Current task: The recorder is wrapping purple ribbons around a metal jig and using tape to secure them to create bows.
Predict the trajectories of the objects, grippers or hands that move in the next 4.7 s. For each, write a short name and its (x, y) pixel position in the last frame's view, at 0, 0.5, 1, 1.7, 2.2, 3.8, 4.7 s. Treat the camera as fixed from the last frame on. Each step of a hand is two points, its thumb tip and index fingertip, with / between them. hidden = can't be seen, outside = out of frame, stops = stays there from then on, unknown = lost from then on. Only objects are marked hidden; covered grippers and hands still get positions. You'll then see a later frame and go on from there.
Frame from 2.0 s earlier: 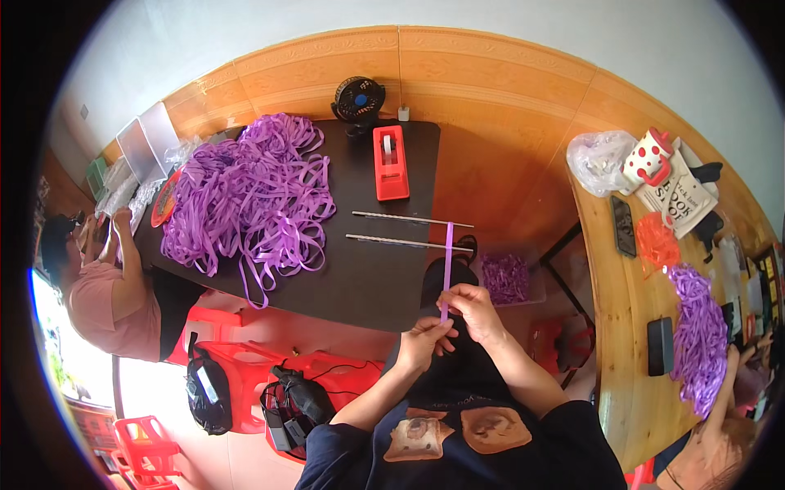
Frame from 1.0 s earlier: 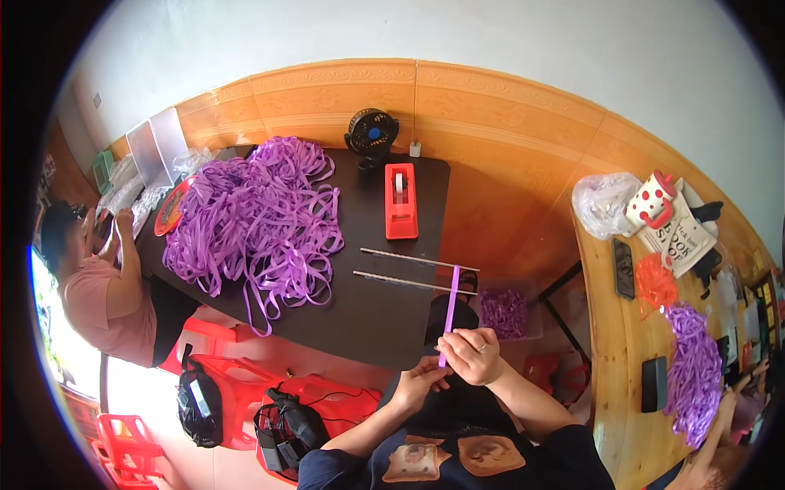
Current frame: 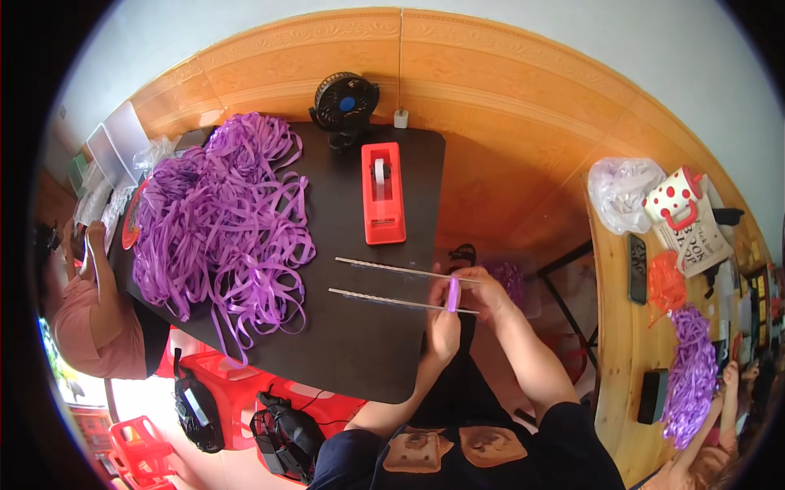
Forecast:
left hand: (456, 289)/(454, 274) (450, 296)/(454, 286) (455, 311)/(458, 303) (416, 292)/(451, 296) (425, 291)/(458, 296) (421, 303)/(462, 303) (423, 304)/(463, 305)
right hand: (451, 280)/(443, 283) (448, 316)/(445, 304) (446, 312)/(440, 318) (494, 277)/(488, 278) (383, 195)/(385, 202) (460, 292)/(467, 291) (445, 288)/(465, 288)

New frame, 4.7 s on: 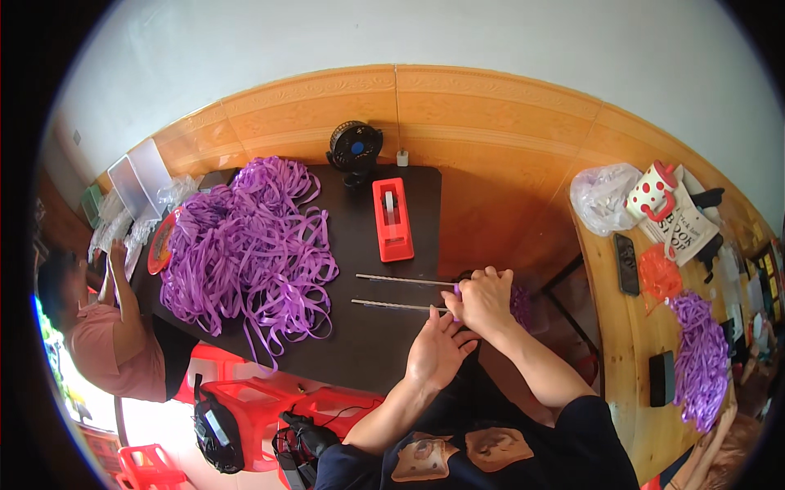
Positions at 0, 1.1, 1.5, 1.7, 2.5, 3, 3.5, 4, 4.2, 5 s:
right hand: (451, 297)/(468, 297) (471, 304)/(461, 299) (462, 306)/(458, 304) (465, 306)/(462, 305) (478, 304)/(474, 300) (467, 300)/(462, 300) (452, 304)/(446, 302) (463, 290)/(448, 282) (477, 278)/(447, 278) (457, 292)/(464, 272)

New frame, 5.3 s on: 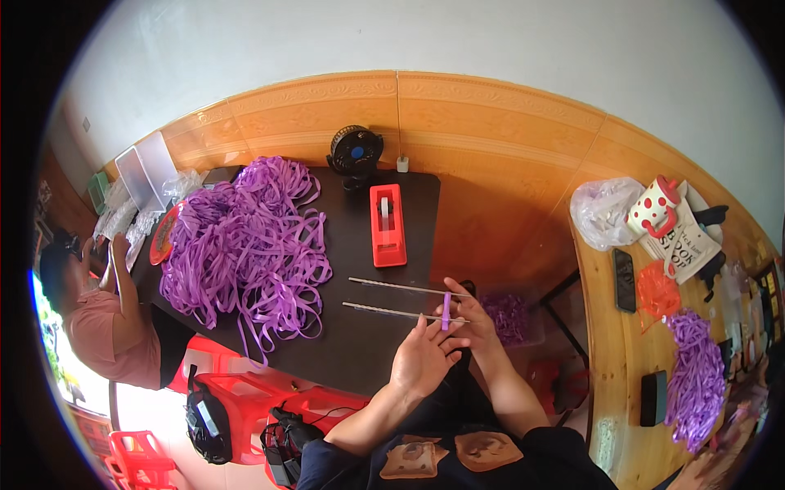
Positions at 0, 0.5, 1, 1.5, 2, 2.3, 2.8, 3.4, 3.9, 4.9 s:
purple ribbon: (446, 311) (446, 312) (517, 317) hidden hidden hidden hidden hidden hidden hidden
purple ribbon: hidden hidden hidden (296, 310) (394, 356) (405, 366) (443, 368) (458, 371) (474, 372) (454, 321)
left hand: (419, 318)/(454, 317) (421, 320)/(454, 320) (458, 413)/(480, 403) (336, 344)/(331, 333) (401, 398)/(403, 384) (328, 345)/(330, 331) (406, 356)/(413, 340) (451, 379)/(449, 368) (475, 375)/(479, 371) (452, 340)/(461, 338)
right hand: (457, 307)/(445, 283) (464, 300)/(443, 280) (525, 300)/(518, 285) (506, 332)/(506, 326) (445, 389)/(436, 384) (478, 395)/(474, 393) (499, 406)/(500, 404) (463, 383)/(463, 359) (491, 352)/(487, 342) (443, 317)/(442, 310)

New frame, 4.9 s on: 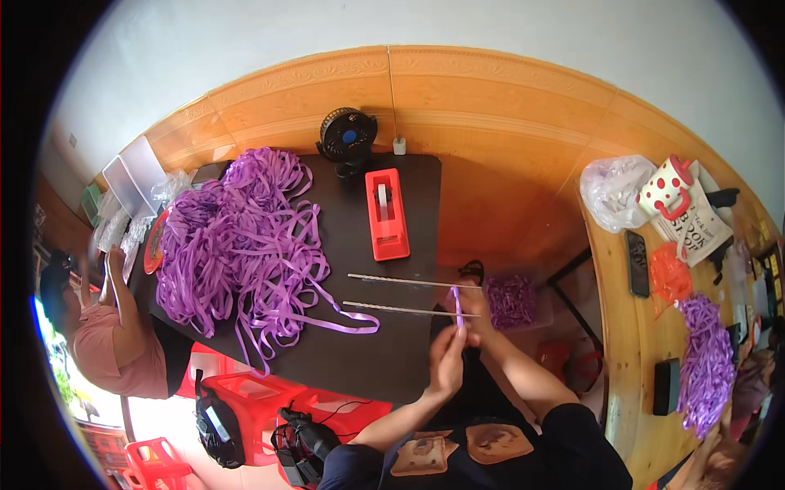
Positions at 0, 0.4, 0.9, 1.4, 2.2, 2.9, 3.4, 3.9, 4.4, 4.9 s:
purple ribbon: (459, 311) (451, 351) (446, 356) (439, 354) (486, 328) (492, 397) (484, 410) (426, 384) (419, 396) (425, 393)
left hand: (458, 333)/(467, 330) (441, 408)/(456, 410) (444, 406)/(453, 392) (434, 418)/(438, 405) (472, 341)/(472, 342) (493, 388)/(496, 397) (475, 425)/(476, 430) (241, 372)/(245, 369) (254, 377)/(258, 379) (261, 374)/(262, 371)
right hand: (447, 307)/(446, 300) (454, 388)/(446, 392) (436, 410)/(428, 418) (432, 421)/(427, 427) (505, 383)/(506, 384) (506, 394)/(506, 381) (495, 423)/(502, 423) (639, 356)/(639, 356) (638, 354)/(636, 354) (637, 350)/(634, 352)

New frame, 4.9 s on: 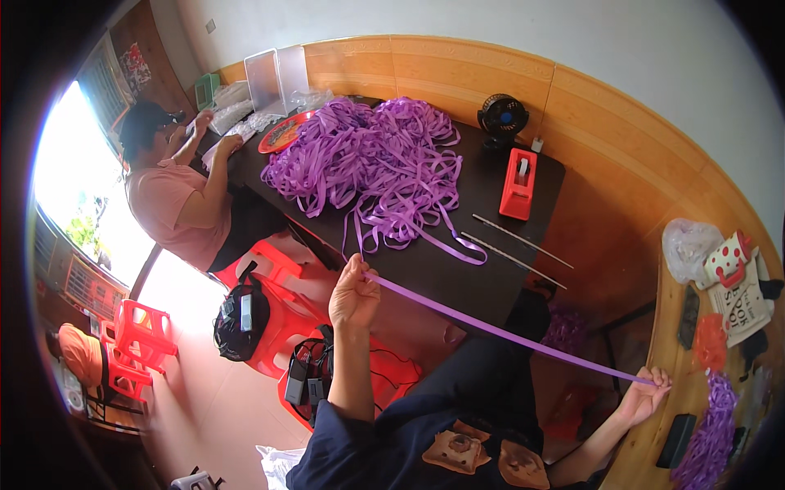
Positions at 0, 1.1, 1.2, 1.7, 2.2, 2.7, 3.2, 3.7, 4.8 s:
purple ribbon: (503, 333) (515, 339) (515, 339) (518, 337) (511, 331) (553, 365) (538, 375) (535, 372) (548, 363)
left hand: (352, 262)/(354, 260) (354, 261)/(357, 266) (362, 262)/(366, 264) (369, 265)/(377, 255) (369, 266)/(378, 253) (504, 349)/(508, 344) (533, 373)/(539, 367) (532, 371)/(535, 371) (541, 366)/(545, 369)
right hand: (671, 386)/(669, 386) (668, 384)/(668, 378) (668, 383)/(669, 376) (668, 384)/(670, 374) (669, 383)/(672, 372) (603, 378)/(602, 371) (545, 375)/(553, 369) (545, 372)/(549, 369) (572, 340)/(572, 337)

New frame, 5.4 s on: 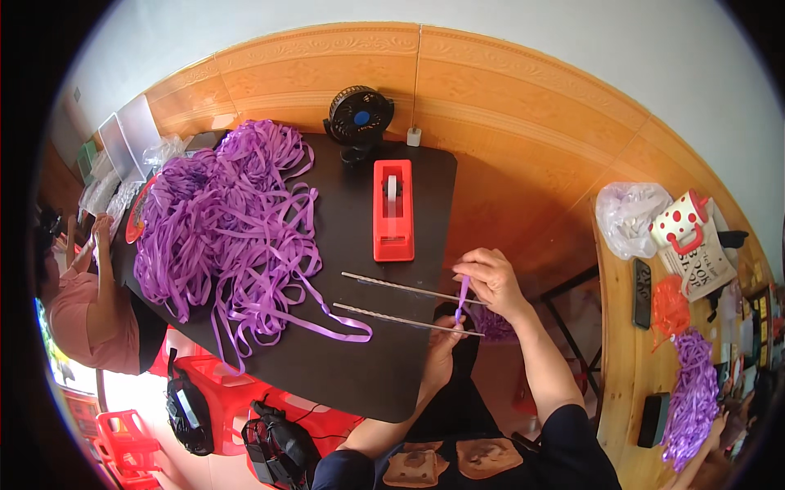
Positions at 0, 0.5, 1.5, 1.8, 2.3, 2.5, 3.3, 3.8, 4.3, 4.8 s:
purple ribbon: (461, 304) (463, 336) (438, 369) (441, 373) (436, 372) (437, 372) (442, 363) (447, 368) (454, 365) (469, 294)
left hand: (457, 332)/(460, 321) (466, 371)/(470, 367) (418, 430)/(422, 426) (422, 445)/(429, 442) (426, 427)/(426, 422) (429, 415)/(429, 412) (434, 402)/(433, 398) (436, 410)/(436, 408) (427, 405)/(445, 389) (461, 334)/(464, 321)
right hand: (466, 280)/(459, 271) (442, 337)/(442, 330) (424, 431)/(417, 435) (436, 414)/(435, 418) (418, 440)/(418, 440) (416, 442)/(415, 442) (462, 392)/(462, 384) (450, 384)/(447, 374) (452, 393)/(450, 385) (482, 260)/(476, 266)

